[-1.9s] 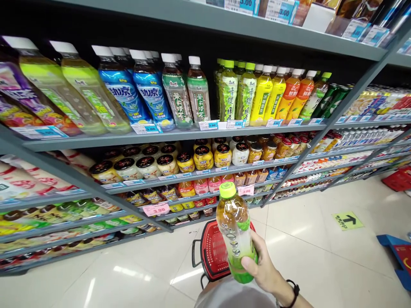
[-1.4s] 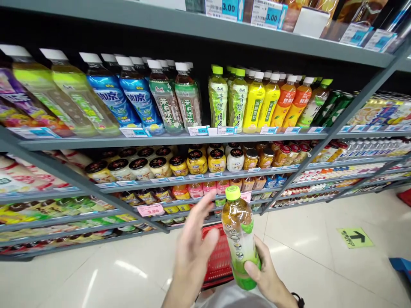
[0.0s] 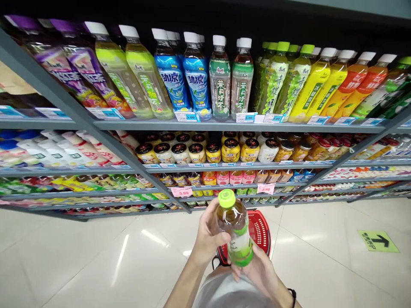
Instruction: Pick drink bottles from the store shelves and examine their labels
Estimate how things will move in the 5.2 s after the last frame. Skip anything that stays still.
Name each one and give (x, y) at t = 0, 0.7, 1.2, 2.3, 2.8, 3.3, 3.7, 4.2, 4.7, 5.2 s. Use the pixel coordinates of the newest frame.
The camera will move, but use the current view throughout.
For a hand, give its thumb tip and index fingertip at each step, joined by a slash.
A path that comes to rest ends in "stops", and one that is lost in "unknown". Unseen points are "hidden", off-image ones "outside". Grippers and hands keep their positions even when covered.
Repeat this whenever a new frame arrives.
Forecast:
green tea bottle with lime cap: (234, 228) (240, 224) (249, 225) (247, 230) (258, 237) (261, 240) (261, 238) (263, 237) (261, 242) (259, 244)
left hand: (229, 236)/(228, 199) (220, 191)/(231, 190) (221, 197)/(229, 195) (228, 213)/(233, 190) (238, 227)/(242, 202) unknown
right hand: (252, 243)/(233, 245) (263, 250)/(250, 243) (273, 253)/(281, 231) (269, 240)/(248, 257) (278, 263)/(250, 252) (285, 274)/(257, 259) (286, 272)/(255, 248) (280, 269)/(256, 249) (273, 278)/(256, 243) (269, 282)/(257, 242)

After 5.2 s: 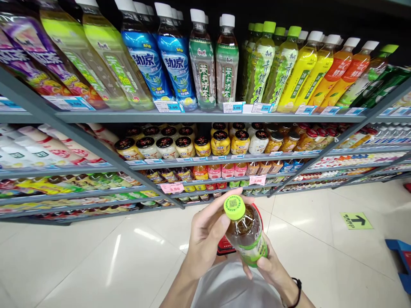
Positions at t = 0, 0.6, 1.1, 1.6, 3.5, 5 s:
green tea bottle with lime cap: (246, 233) (247, 232) (248, 237) (247, 242) hidden (252, 259)
left hand: (226, 215)/(237, 191) (228, 213)/(238, 191) (234, 220)/(242, 194) (235, 226)/(240, 197) unknown
right hand: (256, 267)/(246, 231) (257, 268)/(245, 231) (264, 270)/(239, 239) (265, 274)/(237, 250) unknown

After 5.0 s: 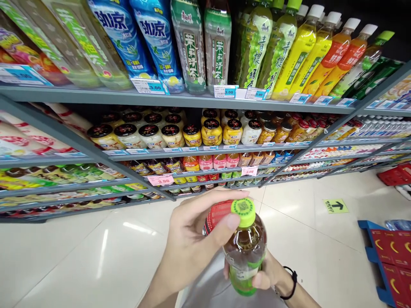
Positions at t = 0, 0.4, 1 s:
green tea bottle with lime cap: (245, 248) (237, 241) (241, 212)
left hand: (239, 212)/(250, 197) (233, 209)/(244, 196) (235, 182)/(243, 168)

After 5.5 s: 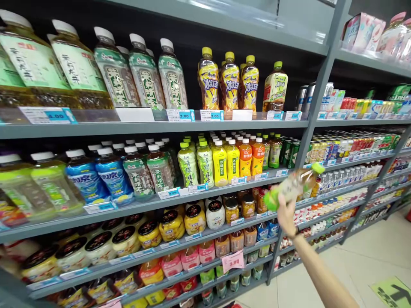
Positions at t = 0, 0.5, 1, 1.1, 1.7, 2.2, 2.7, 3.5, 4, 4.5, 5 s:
green tea bottle with lime cap: hidden (222, 304) outside outside outside outside outside outside outside outside outside

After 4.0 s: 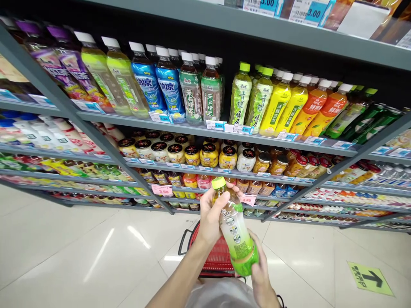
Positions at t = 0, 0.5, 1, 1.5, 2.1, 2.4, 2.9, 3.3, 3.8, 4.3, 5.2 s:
green tea bottle with lime cap: (235, 228) (235, 222) (236, 231) (238, 234) (239, 230) (238, 226) (238, 222) (237, 222) (236, 225) (239, 231) (241, 238)
left hand: (230, 191)/(232, 188) (231, 190)/(230, 185) (233, 199)/(233, 188) (232, 195)/(233, 186) (229, 188)/(230, 183) (226, 188)/(229, 182) (219, 187)/(226, 185) (215, 188)/(229, 182) (219, 207)/(227, 187) (239, 236)/(226, 201) (245, 228)/(228, 191)
right hand: (252, 265)/(242, 234) (238, 264)/(248, 231) (259, 270)/(240, 242) (264, 254)/(227, 274) (257, 280)/(251, 250) (244, 278)/(256, 241) (245, 260)/(265, 239) (244, 257)/(261, 233) (242, 269)/(245, 236) (258, 253)/(236, 245) (255, 254)/(224, 301)

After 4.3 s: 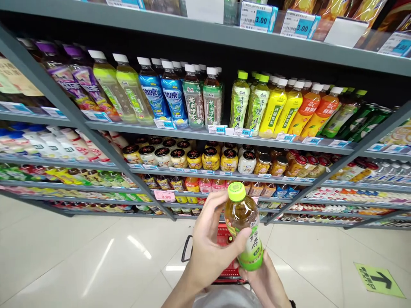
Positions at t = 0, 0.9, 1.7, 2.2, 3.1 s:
green tea bottle with lime cap: (244, 227) (246, 234) (247, 231) (248, 228) (243, 218)
left hand: (245, 229)/(231, 196) (249, 222)/(232, 188) (247, 217)/(235, 182) (247, 216)/(235, 181) (229, 208)/(233, 181)
right hand: (263, 248)/(242, 242) (260, 250)/(232, 296) (261, 250)/(234, 291) (263, 246)/(231, 280) (253, 254)/(263, 235)

